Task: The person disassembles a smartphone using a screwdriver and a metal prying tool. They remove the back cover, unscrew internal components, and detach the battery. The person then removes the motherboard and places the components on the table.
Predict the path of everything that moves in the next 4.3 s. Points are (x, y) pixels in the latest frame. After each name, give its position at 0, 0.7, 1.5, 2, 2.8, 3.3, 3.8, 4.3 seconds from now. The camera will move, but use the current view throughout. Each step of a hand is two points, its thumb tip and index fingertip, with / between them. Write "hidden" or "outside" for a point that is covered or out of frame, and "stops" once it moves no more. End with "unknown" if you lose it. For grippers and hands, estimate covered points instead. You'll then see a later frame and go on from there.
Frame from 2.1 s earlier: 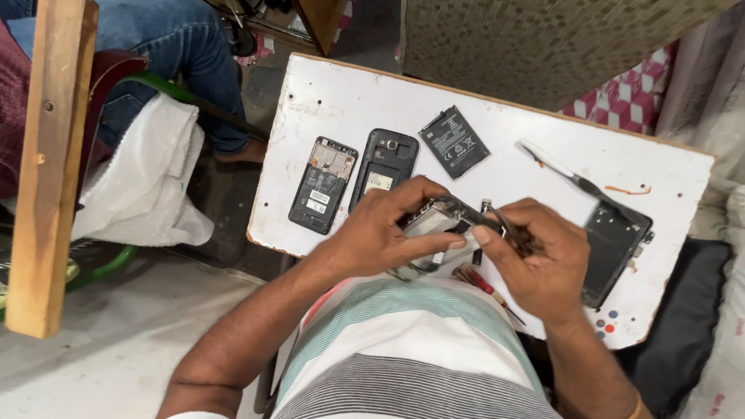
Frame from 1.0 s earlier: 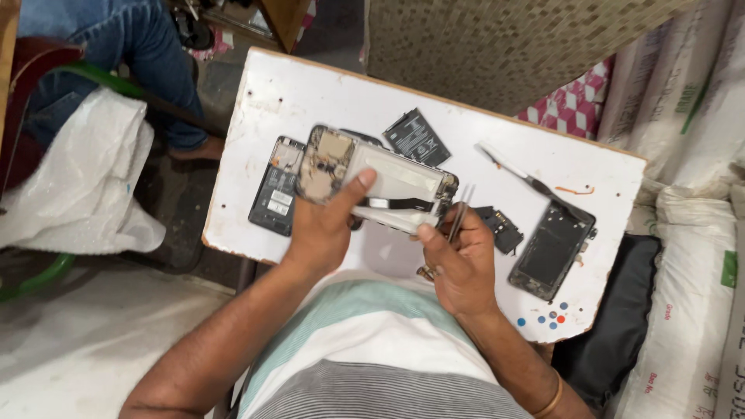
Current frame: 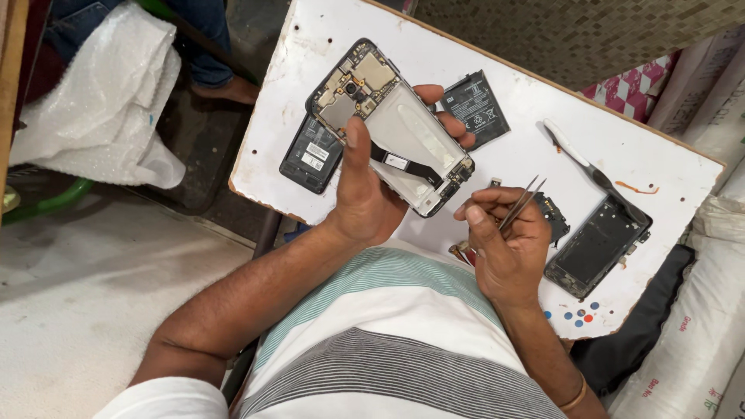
opened smartphone chassis with exposed motherboard: (391, 128) (423, 159) (403, 147) (400, 141) (399, 138) (399, 138) (393, 137) (390, 138)
metal tweezers: (519, 206) (500, 203) (504, 218) (510, 225) (495, 226) (487, 225) (477, 229) (478, 226)
left hand: (346, 129)/(434, 99) (421, 215)/(459, 130) (343, 169)/(452, 128) (324, 117)/(443, 122) (367, 132)/(442, 110) (385, 156)/(437, 110) (376, 153)/(432, 109) (366, 140)/(429, 108)
right hand: (476, 213)/(480, 197) (452, 207)/(471, 181) (460, 214)/(480, 193) (466, 218)/(484, 199) (465, 212)/(471, 201) (461, 213)/(462, 202) (448, 222)/(453, 202) (449, 223)/(452, 203)

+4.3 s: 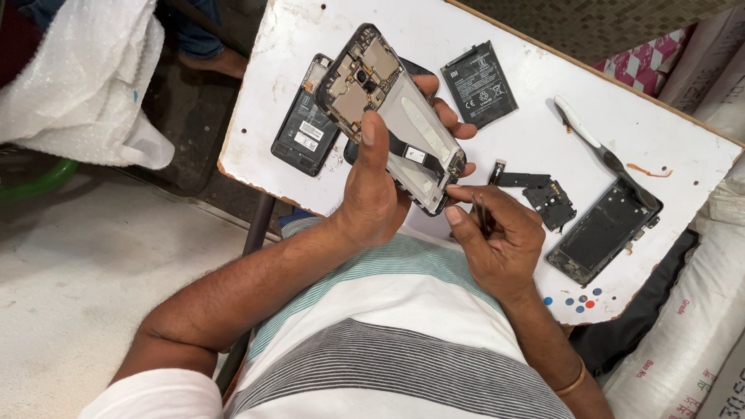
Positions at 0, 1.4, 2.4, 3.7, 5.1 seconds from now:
opened smartphone chassis with exposed motherboard: (392, 119) (306, 37) (257, 41) (249, 49) (247, 41)
metal tweezers: (482, 214) (506, 198) (504, 193) (509, 183) (512, 181)
left hand: (368, 121)/(436, 86) (212, 8)/outside (184, 27)/outside (145, 48)/(262, 5) (142, 53)/outside
right hand: (452, 210)/(456, 189) (488, 201)/(490, 182) (489, 198)/(491, 183) (487, 183)/(495, 170) (486, 178)/(495, 161)

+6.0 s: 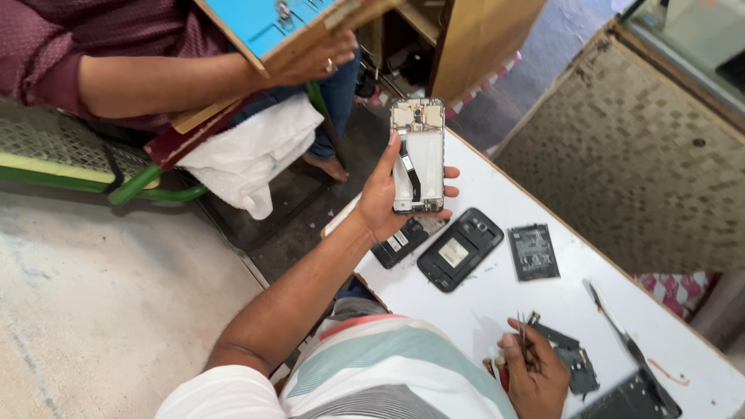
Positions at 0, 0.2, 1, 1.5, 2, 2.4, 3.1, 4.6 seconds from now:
opened smartphone chassis with exposed motherboard: (418, 156) (429, 161) (447, 174) (419, 134) hidden hidden hidden hidden
black phone battery: (533, 253) (533, 253) (533, 253) (533, 253) (531, 254) (531, 258) (511, 284) (642, 370)
metal tweezers: (523, 340) (505, 332) (486, 328) (494, 326) stops
left hand: (388, 137)/(443, 146) (420, 151)/(453, 159) (455, 213)/(471, 188) (449, 192)/(454, 152) (484, 275)/(491, 252) (492, 290)/(497, 274) (492, 269)/(495, 250) (523, 302)/(547, 305)
right hand: (510, 336)/(512, 323) (501, 332)/(502, 318) (484, 327)/(489, 315) (516, 290)/(534, 278) (510, 279)/(554, 247) (516, 274)/(548, 250) (540, 290)/(540, 264) (658, 391)/(656, 371)

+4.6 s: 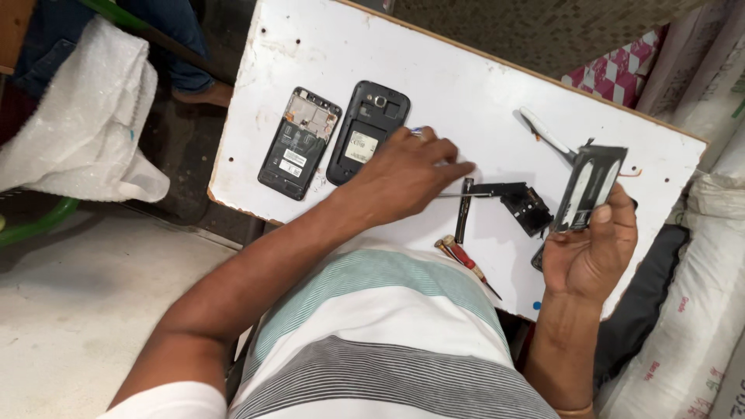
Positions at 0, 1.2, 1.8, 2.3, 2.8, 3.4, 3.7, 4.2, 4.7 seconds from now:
black phone battery: (588, 189) hidden hidden (531, 177) (482, 209) (491, 208) (485, 200) (441, 185) (444, 175)
black flex ribbon cable: (463, 212) (130, 9) outside outside outside hidden hidden hidden hidden
left hand: (448, 178)/(474, 168) (102, 11)/outside outside outside outside outside (156, 53)/(152, 47) (410, 162)/(425, 147) (422, 174)/(427, 160)

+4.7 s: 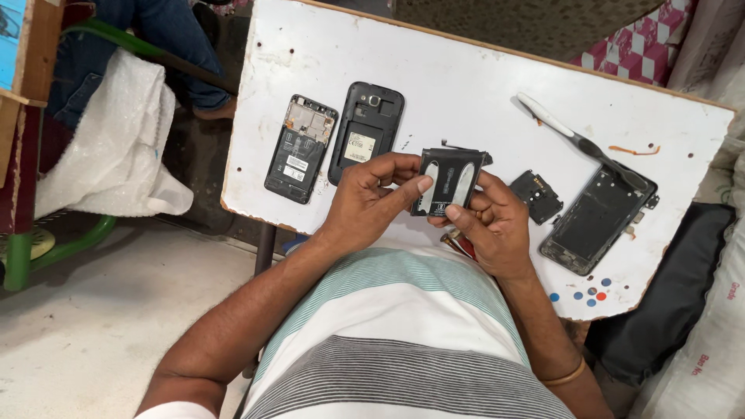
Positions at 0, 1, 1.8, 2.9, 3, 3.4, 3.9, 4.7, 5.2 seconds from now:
black phone battery: (446, 183) (445, 208) (472, 220) (466, 215) (463, 222) (491, 210) (505, 199) (463, 173) (396, 151)
left hand: (423, 183)/(429, 168) (444, 217)/(441, 207) (456, 246)/(454, 170) (462, 248)/(477, 214) (465, 253)/(477, 246) (471, 256)/(464, 261) (469, 250)/(455, 254) (433, 200)/(434, 208) (377, 161)/(394, 174)
right hand: (452, 206)/(454, 169) (447, 250)/(451, 204) (502, 209)/(507, 215) (530, 184)/(532, 181) (533, 184)/(544, 173) (511, 185)/(510, 173) (527, 174)/(520, 164) (473, 210)/(478, 194) (466, 213)/(460, 196)

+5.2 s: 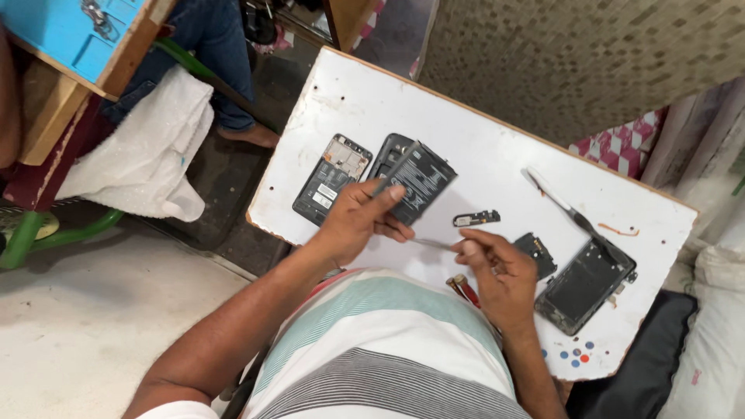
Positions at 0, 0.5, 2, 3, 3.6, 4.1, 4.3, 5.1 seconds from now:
black phone battery: (416, 183) (310, 113) (309, 111) (313, 109) (311, 98) (317, 102) (314, 101) (326, 103)
metal tweezers: (436, 244) (455, 244) (449, 242) (449, 243) (449, 243) (449, 243) (457, 248) (456, 242)
left hand: (398, 188)/(409, 203) (292, 106)/(310, 114) (325, 134)/(289, 111) (319, 128)/(286, 95) (303, 111)/(292, 100) (296, 108)/(296, 111) (279, 101)/(290, 103) (326, 126)/(301, 99)
right hand: (469, 246)/(464, 232) (510, 244)/(504, 247) (486, 249)/(480, 250) (480, 252)/(476, 252) (478, 252)/(475, 252) (478, 252)/(475, 253) (510, 254)/(506, 255) (628, 291)/(631, 292)

